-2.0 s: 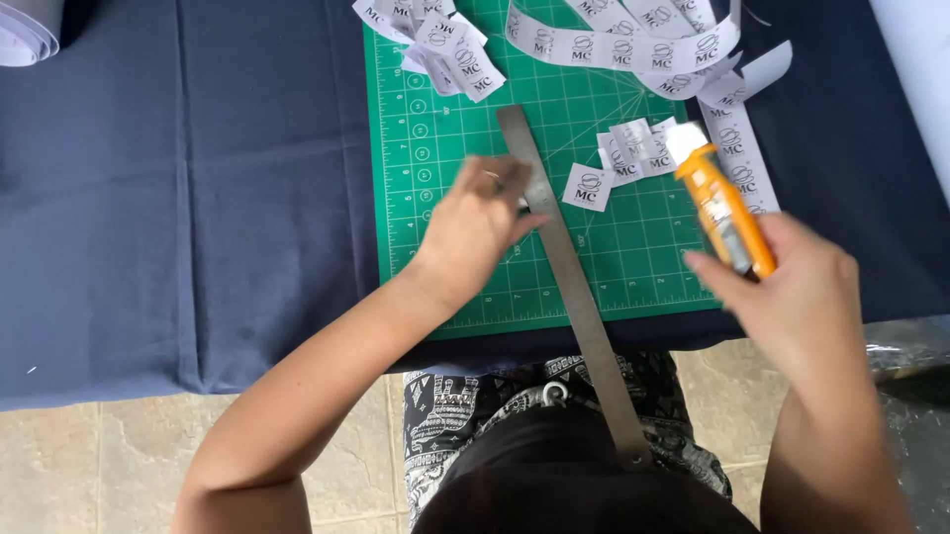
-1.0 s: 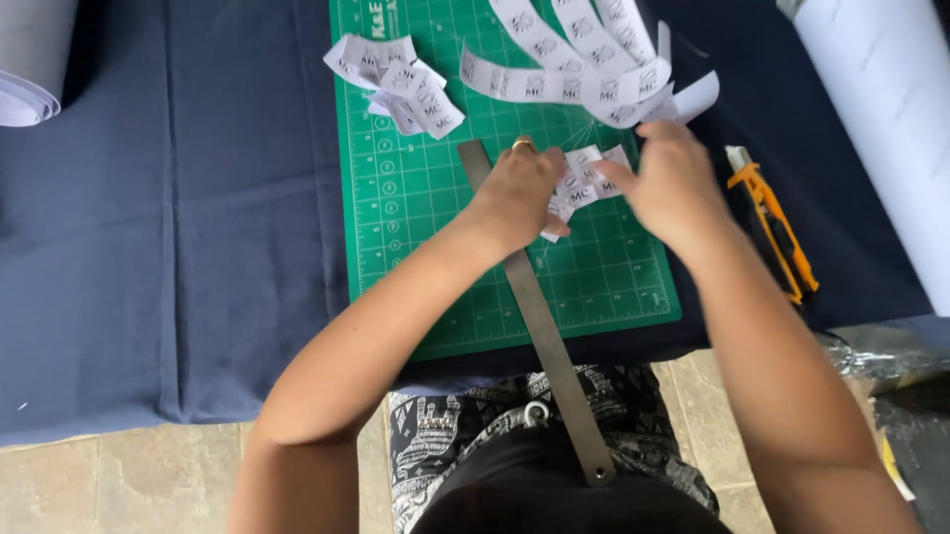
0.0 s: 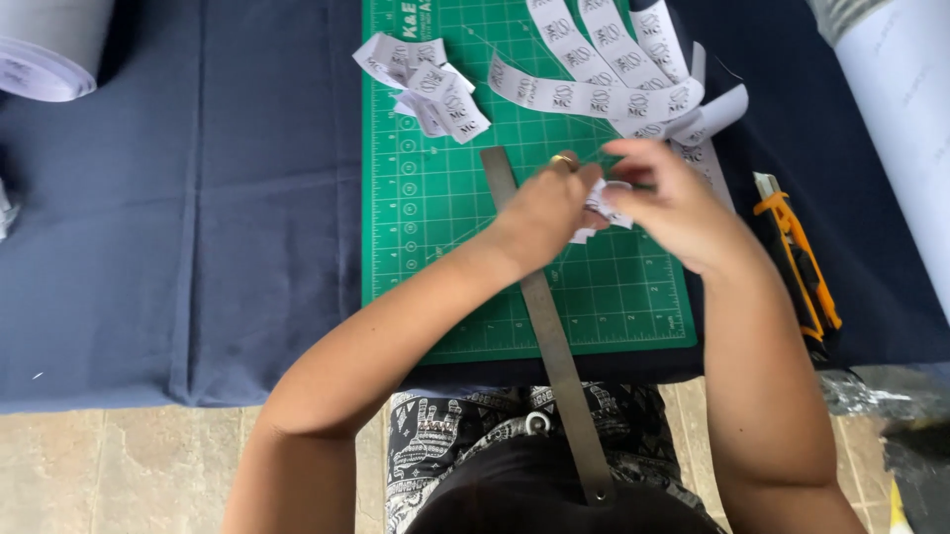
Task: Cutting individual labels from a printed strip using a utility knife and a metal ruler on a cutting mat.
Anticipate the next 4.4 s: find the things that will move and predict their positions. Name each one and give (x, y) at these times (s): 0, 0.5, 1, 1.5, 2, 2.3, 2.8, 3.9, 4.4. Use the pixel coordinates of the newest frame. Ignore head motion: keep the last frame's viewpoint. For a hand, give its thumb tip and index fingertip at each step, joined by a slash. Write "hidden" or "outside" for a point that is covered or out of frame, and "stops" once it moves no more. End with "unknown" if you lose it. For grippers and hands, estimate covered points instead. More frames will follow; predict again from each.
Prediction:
metal ruler: (546, 323) (546, 323) (546, 323) (546, 323) (549, 322) (584, 296) (692, 220) (563, 293) (576, 298)
printed label strip: (594, 99) (594, 99) (594, 99) (594, 99) (624, 89) (572, 60) (470, 232) (473, 244) (471, 265)
bunch of cut labels: (601, 208) (432, 67) (414, 62) stops
cut MC label: hidden (553, 115) (570, 107) (423, 40) hidden hidden hidden hidden hidden
left hand: (601, 223)/(592, 188) (448, 49)/outside (575, 138)/(543, 92) (451, 61)/(399, 22) (535, 66)/(518, 34) (476, 45)/(486, 0) (369, 247)/(358, 224) (569, 300)/(549, 219) (589, 306)/(563, 222)
right hand: (603, 203)/(606, 149) (647, 156)/(646, 121) (672, 141)/(658, 123) (676, 141)/(665, 118) (579, 444)/(585, 454) (623, 420)/(641, 437) (702, 411)/(686, 409) (612, 277)/(639, 248) (597, 227)/(603, 227)

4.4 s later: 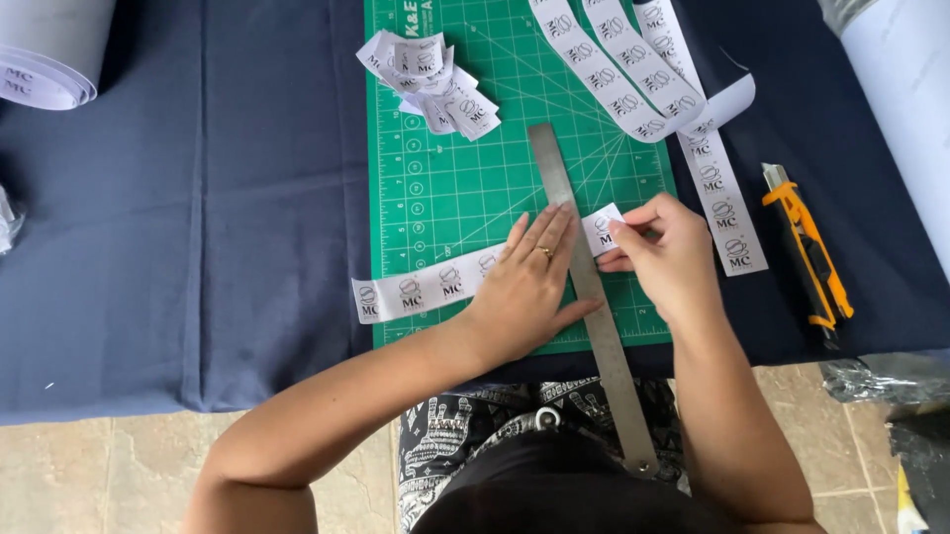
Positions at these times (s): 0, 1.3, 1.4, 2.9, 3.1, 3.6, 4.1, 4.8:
orange and black utility knife: (806, 252) (806, 252) (806, 252) (714, 275) (672, 298) (680, 282) (640, 263) (618, 272)
printed label strip: (487, 267) (498, 254) (499, 252) (488, 258) stops
right hand: (612, 225)/(617, 225) (623, 400)/(638, 437) (623, 400)/(639, 437) (722, 320)/(724, 254) (669, 298)/(653, 260) (653, 325)/(679, 226) (642, 299)/(639, 221) (622, 305)/(617, 242)

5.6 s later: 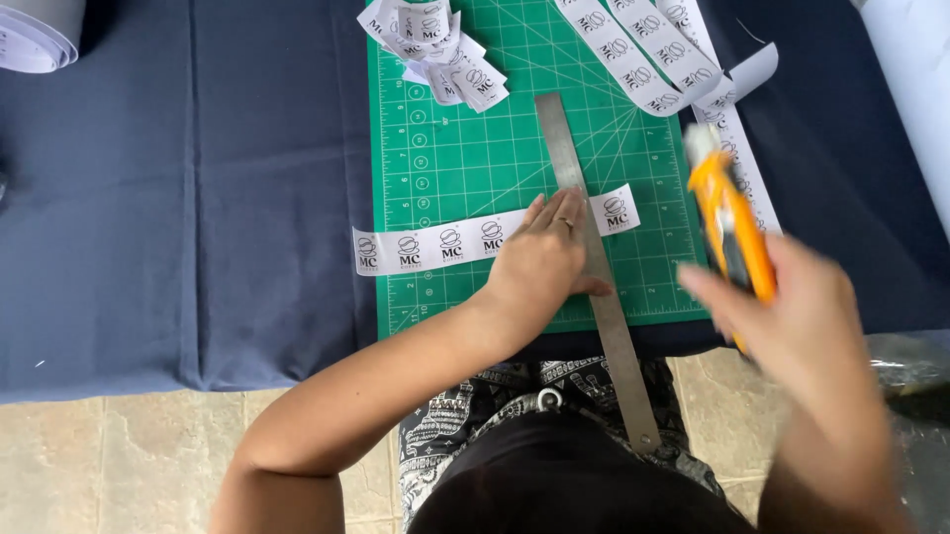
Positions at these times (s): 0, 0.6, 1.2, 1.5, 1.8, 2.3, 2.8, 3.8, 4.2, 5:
orange and black utility knife: (732, 230) (723, 163) (697, 166) (677, 176) (661, 171) (665, 164) (707, 141) (673, 172) (675, 173) (681, 332)
cut MC label: hidden hidden hidden hidden hidden (636, 206) (646, 204) (662, 166) stops
right hand: (686, 278)/(725, 284) (672, 197)/(695, 185) (654, 199)/(690, 182) (632, 222)/(681, 189) (636, 221)/(669, 178) (633, 217)/(647, 173) (654, 195)/(680, 158) (627, 208)/(643, 192) (625, 204)/(643, 193) (621, 367)/(653, 369)

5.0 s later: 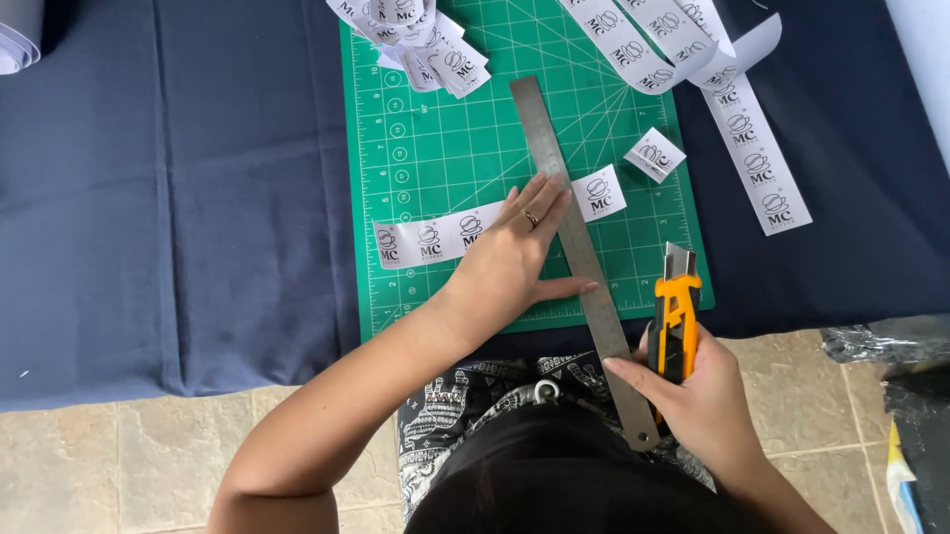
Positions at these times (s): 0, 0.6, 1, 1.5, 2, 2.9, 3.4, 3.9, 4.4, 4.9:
orange and black utility knife: (675, 326) (674, 324) (659, 245) (609, 233) (619, 241) (648, 297) (601, 343) (593, 348) (582, 349) (588, 344)
metal ruler: (582, 263) (583, 262) (583, 261) (585, 261) (592, 266) (580, 263) (557, 275) (547, 280) (535, 281) (539, 280)
printed label strip: (491, 224) (494, 222) (494, 221) (491, 223) (495, 223) (466, 232) stops
left hand: (594, 292)/(566, 192) (596, 291)/(567, 193) (595, 292)/(568, 193) (596, 293)/(570, 188) (588, 302)/(578, 195) (550, 263)/(535, 203) (549, 275)/(528, 192) (545, 313)/(530, 198) (533, 309)/(523, 210) (541, 306)/(525, 205)
right hand: (613, 363)/(647, 365) (614, 362)/(643, 359) (650, 278)/(679, 226) (614, 260)/(604, 190) (627, 277)/(615, 213) (617, 352)/(662, 323) (573, 393)/(604, 354) (565, 401)/(596, 361) stops

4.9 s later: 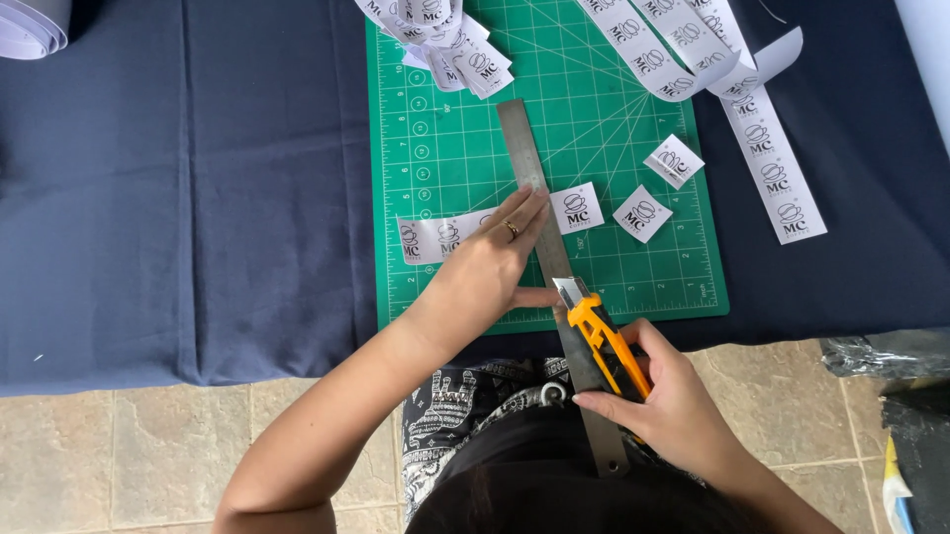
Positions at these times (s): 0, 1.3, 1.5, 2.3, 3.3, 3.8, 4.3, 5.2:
orange and black utility knife: (604, 344) (585, 243) (583, 245) (659, 286) (592, 361) (602, 357) (600, 355) (573, 249)
metal ruler: (558, 279) (560, 281) (562, 282) (560, 287) (534, 298) stops
printed label strip: (485, 224) (482, 225) (481, 227) (454, 232) (478, 228) stops
left hand: (557, 305)/(546, 205) (572, 307)/(547, 202) (572, 308)/(547, 198) (563, 282)/(538, 189) (538, 294)/(508, 210) stops
right hand: (577, 399)/(605, 361) (589, 278)/(585, 199) (593, 279)/(581, 198) (625, 323)/(653, 310) (549, 411)/(560, 366) (557, 407)/(569, 368) (557, 404)/(567, 369) (581, 284)/(572, 219)

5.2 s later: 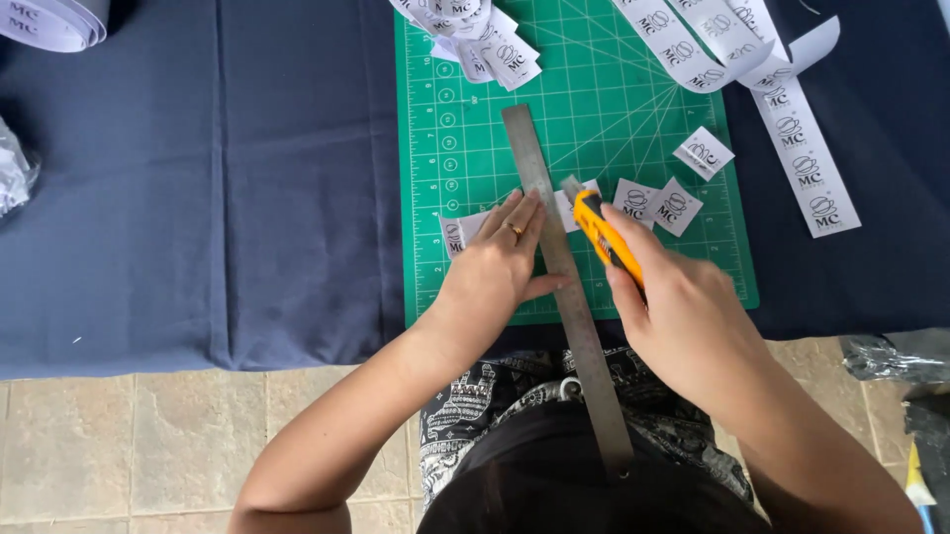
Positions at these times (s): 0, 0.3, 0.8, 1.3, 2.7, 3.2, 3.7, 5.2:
orange and black utility knife: (606, 237) (585, 236) (586, 259) (669, 301) (720, 299) (658, 326) (657, 321) (637, 208)
metal ruler: (567, 288) (567, 289) (567, 290) (566, 289) (611, 237) (589, 250) stops
printed label strip: (505, 223) (502, 221) (507, 221) (475, 228) (577, 172) (570, 184) (568, 185) (562, 186)
left hand: (567, 284)/(540, 207) (567, 284)/(538, 203) (566, 290)/(543, 202) (568, 284)/(537, 207) (557, 209)/(562, 173) (592, 242)/(585, 164) (590, 247)/(568, 177) (589, 246)/(570, 172)
right hand: (613, 273)/(605, 207) (598, 269)/(587, 201) (602, 310)/(590, 237) (635, 363)/(681, 270) (651, 353)/(682, 297) (605, 373)/(631, 330) (609, 369)/(630, 327) (629, 243)/(642, 167)

